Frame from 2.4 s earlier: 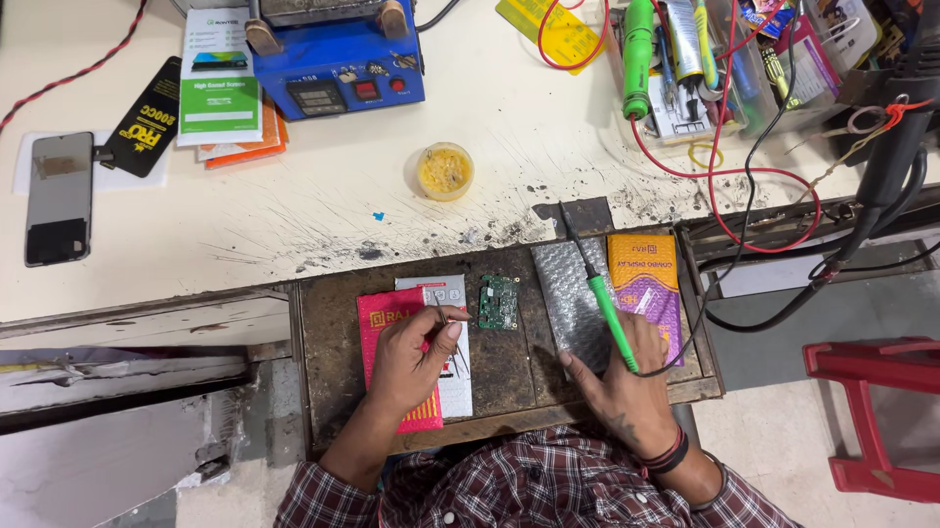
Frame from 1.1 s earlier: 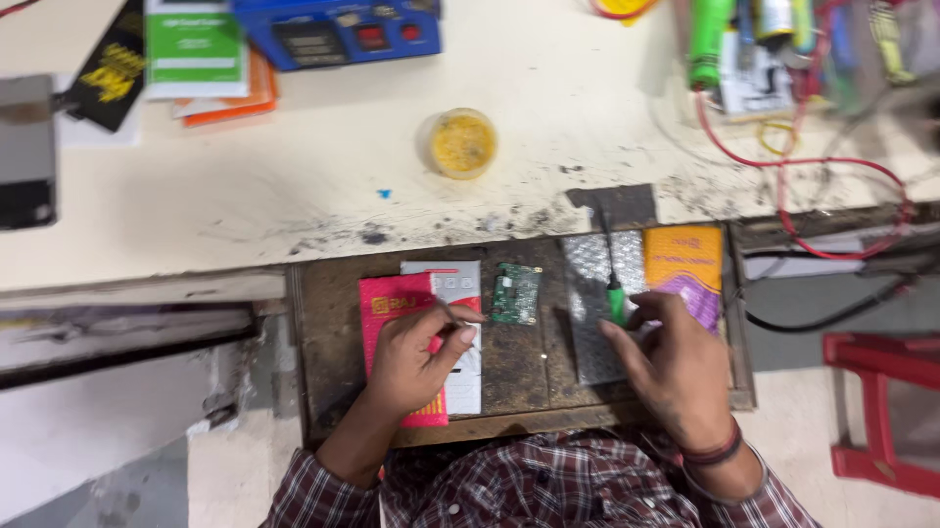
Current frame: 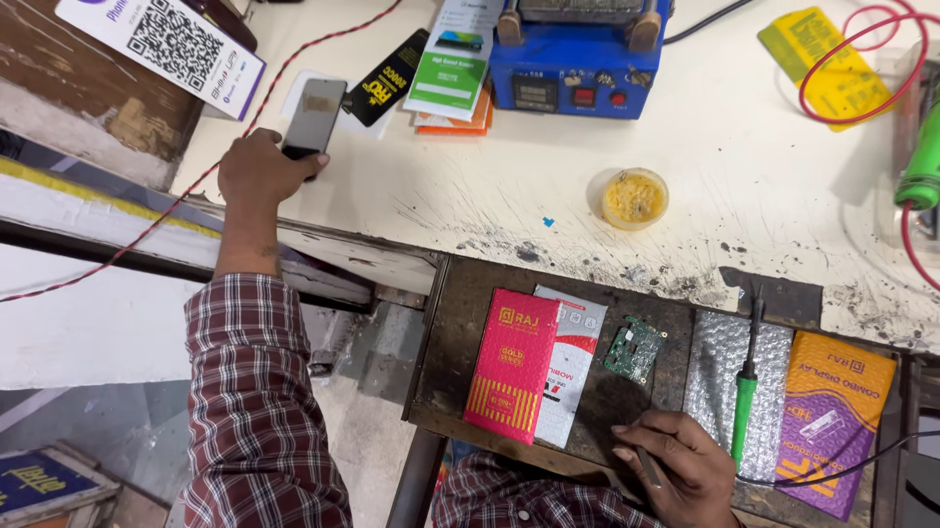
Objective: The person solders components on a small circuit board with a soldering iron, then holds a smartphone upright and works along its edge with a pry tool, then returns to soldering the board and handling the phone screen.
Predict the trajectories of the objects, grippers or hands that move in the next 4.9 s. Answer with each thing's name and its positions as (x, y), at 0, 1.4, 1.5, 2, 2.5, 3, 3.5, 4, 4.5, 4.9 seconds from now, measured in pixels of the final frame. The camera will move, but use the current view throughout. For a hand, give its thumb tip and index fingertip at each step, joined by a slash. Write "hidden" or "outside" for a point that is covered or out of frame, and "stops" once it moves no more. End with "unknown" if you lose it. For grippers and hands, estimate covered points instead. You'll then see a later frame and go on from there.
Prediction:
metal tweezers: (646, 463) (753, 476) (777, 476) (892, 432) (848, 371) (851, 358) (859, 344) (874, 322) stops
smartphone screen panel: (313, 120) (695, 240) (700, 237) (726, 247) (726, 240) (726, 237) (725, 235) (728, 233) (717, 227) (723, 227)
left hand: (344, 156)/(274, 125) (742, 313)/(707, 220) (745, 303)/(715, 215) (754, 293)/(729, 228) (758, 282)/(731, 223) (762, 278)/(732, 221) (761, 273)/(731, 215) (760, 267)/(728, 207) (758, 270)/(762, 246) (772, 279)/(756, 256)
right hand: (617, 447)/(624, 427) (715, 452)/(728, 448) (738, 449)/(752, 447) (834, 385)/(853, 383) (812, 348)/(824, 340) (813, 339)/(830, 331) (821, 334)/(834, 324) (827, 321)/(839, 310) stops

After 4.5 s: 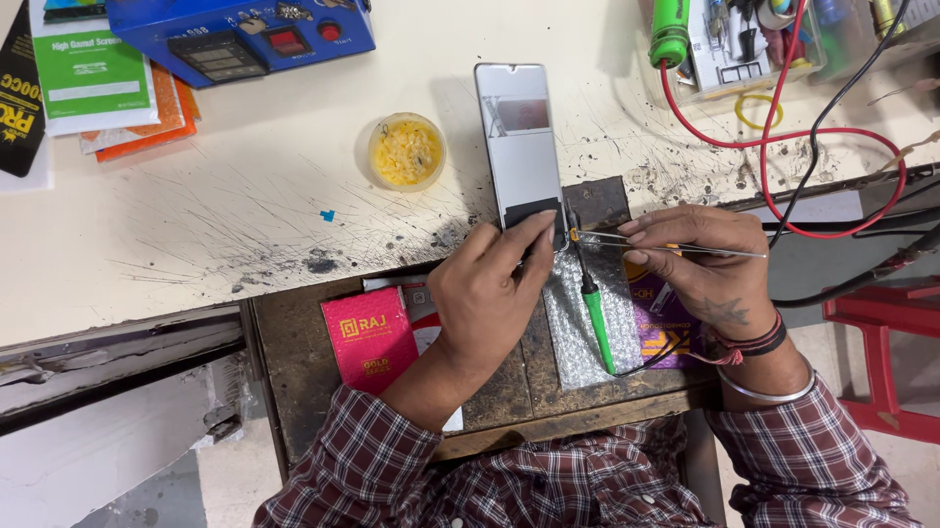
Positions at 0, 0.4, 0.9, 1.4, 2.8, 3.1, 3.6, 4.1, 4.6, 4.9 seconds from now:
metal tweezers: (673, 246) (673, 243) (675, 242) (714, 255) (647, 237) (649, 249) (616, 285) (613, 243) (692, 222) (710, 240)
smartphone screen panel: (520, 157) (526, 153) (535, 145) (534, 136) (532, 203) (517, 209) (521, 200) (508, 159) (489, 147) (492, 143)
left hand: (550, 237)/(543, 211) (568, 241)/(541, 224) (567, 236)/(538, 227) (568, 229)/(537, 225) (570, 276)/(567, 260) (563, 281)/(558, 270) (556, 262)/(552, 244) (537, 252)/(527, 232) (512, 227)/(498, 193) (519, 218)/(498, 189)
right hand: (631, 255)/(639, 240) (632, 250)/(641, 235) (638, 247)/(647, 234) (669, 250)/(654, 240) (582, 273)/(588, 265) (574, 277)/(584, 266) (574, 260)/(577, 255) (568, 241)/(567, 227) (653, 219)/(632, 214) (721, 220)/(657, 226)

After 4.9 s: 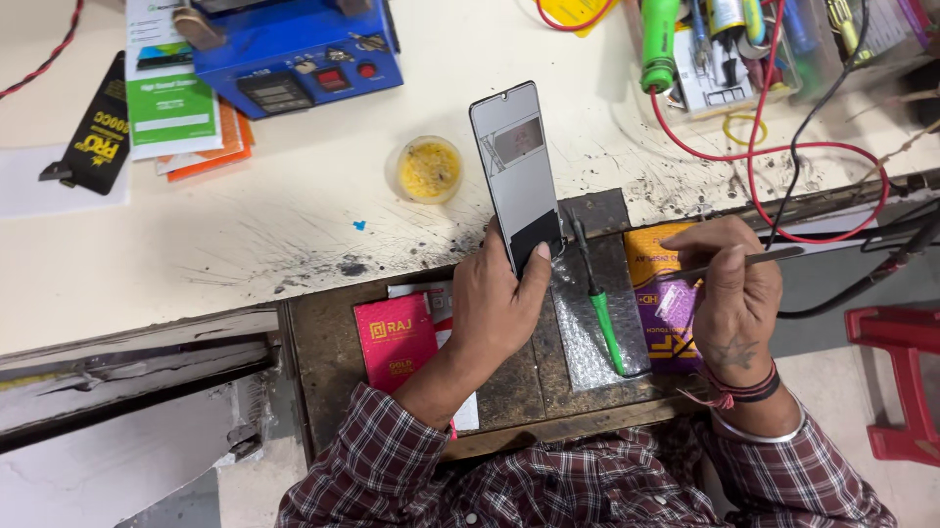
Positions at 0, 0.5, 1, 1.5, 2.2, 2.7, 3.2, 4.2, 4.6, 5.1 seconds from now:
metal tweezers: (727, 264) (709, 253) (702, 248) (702, 250) (680, 246) (665, 257) (649, 280) (662, 265) (663, 263) (666, 256)
smartphone screen panel: (519, 177) (526, 172) (533, 167) (528, 168) (534, 164) (533, 162) (532, 162) (541, 159) (542, 156) (549, 156)
left hand: (544, 245)/(524, 219) (555, 241)/(538, 220) (559, 238)/(541, 216) (552, 237)/(531, 209) (559, 231)/(538, 207) (558, 231)/(534, 201) (559, 231)/(535, 201) (565, 227)/(538, 203) stops
right hand: (735, 244)/(675, 251) (735, 244)/(678, 238) (719, 242)/(676, 236) (687, 246)/(677, 238) (651, 249)/(656, 238) (631, 257)/(642, 250) (621, 268)/(623, 263) (635, 252)/(641, 244) (634, 249)/(641, 240) (636, 245)/(642, 235)

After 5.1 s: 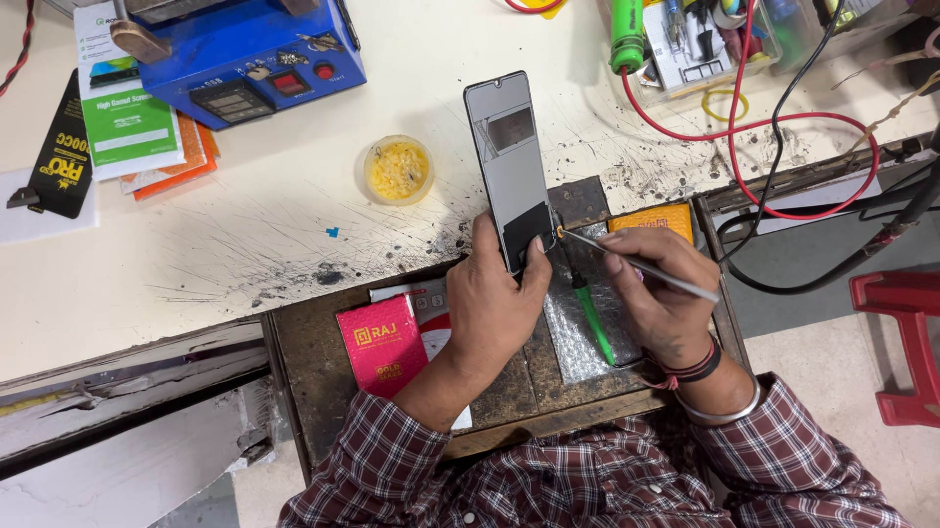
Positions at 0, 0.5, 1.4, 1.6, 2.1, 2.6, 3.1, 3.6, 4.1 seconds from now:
metal tweezers: (640, 265) (648, 240) (648, 240) (645, 254) (646, 257) (643, 267) (642, 270) (640, 274) (639, 280)
right hand: (609, 256)/(614, 246) (621, 240)/(624, 226) (621, 238)/(625, 225) (617, 250)/(622, 236) (618, 250)/(622, 238) (611, 256)/(621, 247) (612, 258)/(621, 249) (610, 260)/(619, 252) (609, 265)/(619, 256)

